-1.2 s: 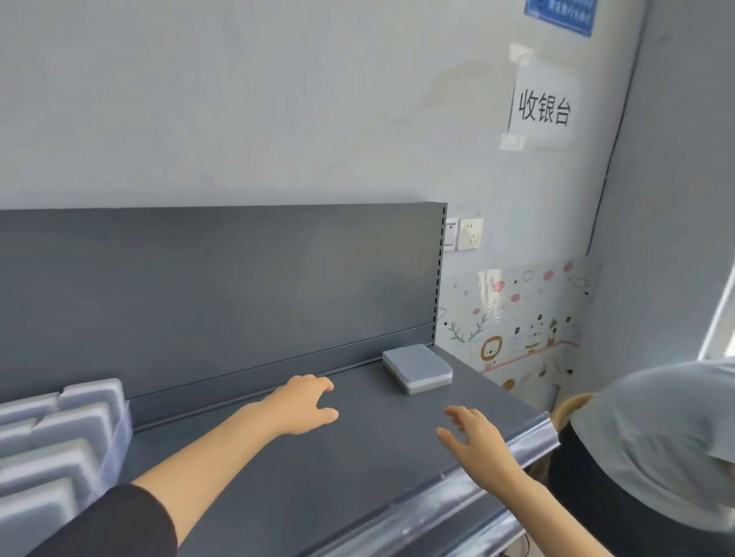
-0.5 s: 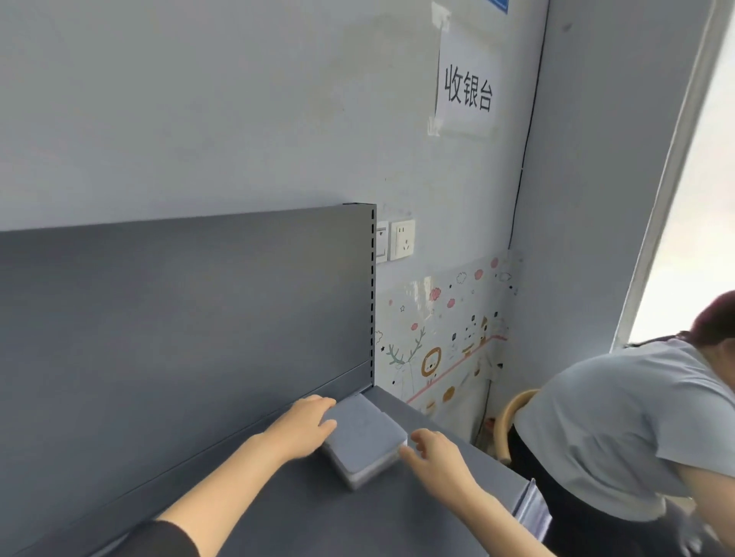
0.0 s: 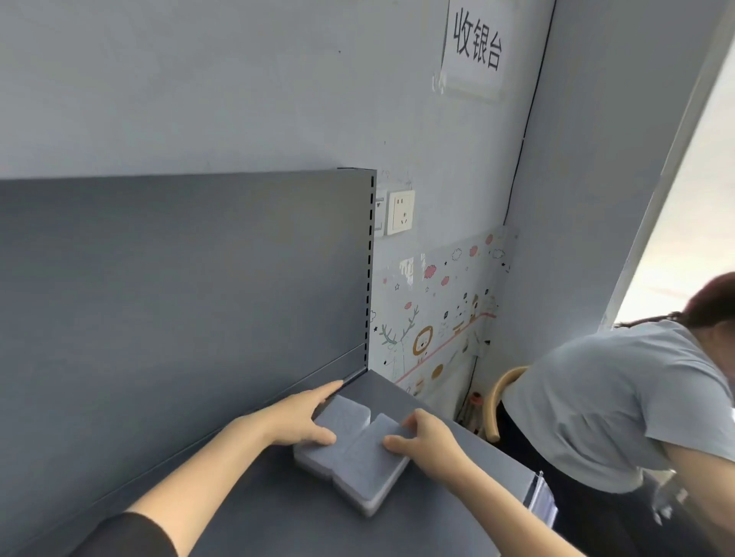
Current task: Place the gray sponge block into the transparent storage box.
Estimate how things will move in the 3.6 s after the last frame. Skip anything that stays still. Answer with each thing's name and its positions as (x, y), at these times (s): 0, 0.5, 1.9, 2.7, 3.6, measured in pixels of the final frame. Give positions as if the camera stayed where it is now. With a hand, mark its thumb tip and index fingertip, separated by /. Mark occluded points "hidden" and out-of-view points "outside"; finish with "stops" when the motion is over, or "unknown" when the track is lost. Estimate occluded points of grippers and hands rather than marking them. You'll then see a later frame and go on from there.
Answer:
gray sponge block: (332, 435) (340, 486) hidden hidden hidden
gray sponge block: (373, 463) (389, 514) hidden hidden hidden
left hand: (334, 437)/(342, 379) (338, 506)/(351, 418) unknown
right hand: (382, 436)/(401, 431) (398, 478)/(413, 465) unknown

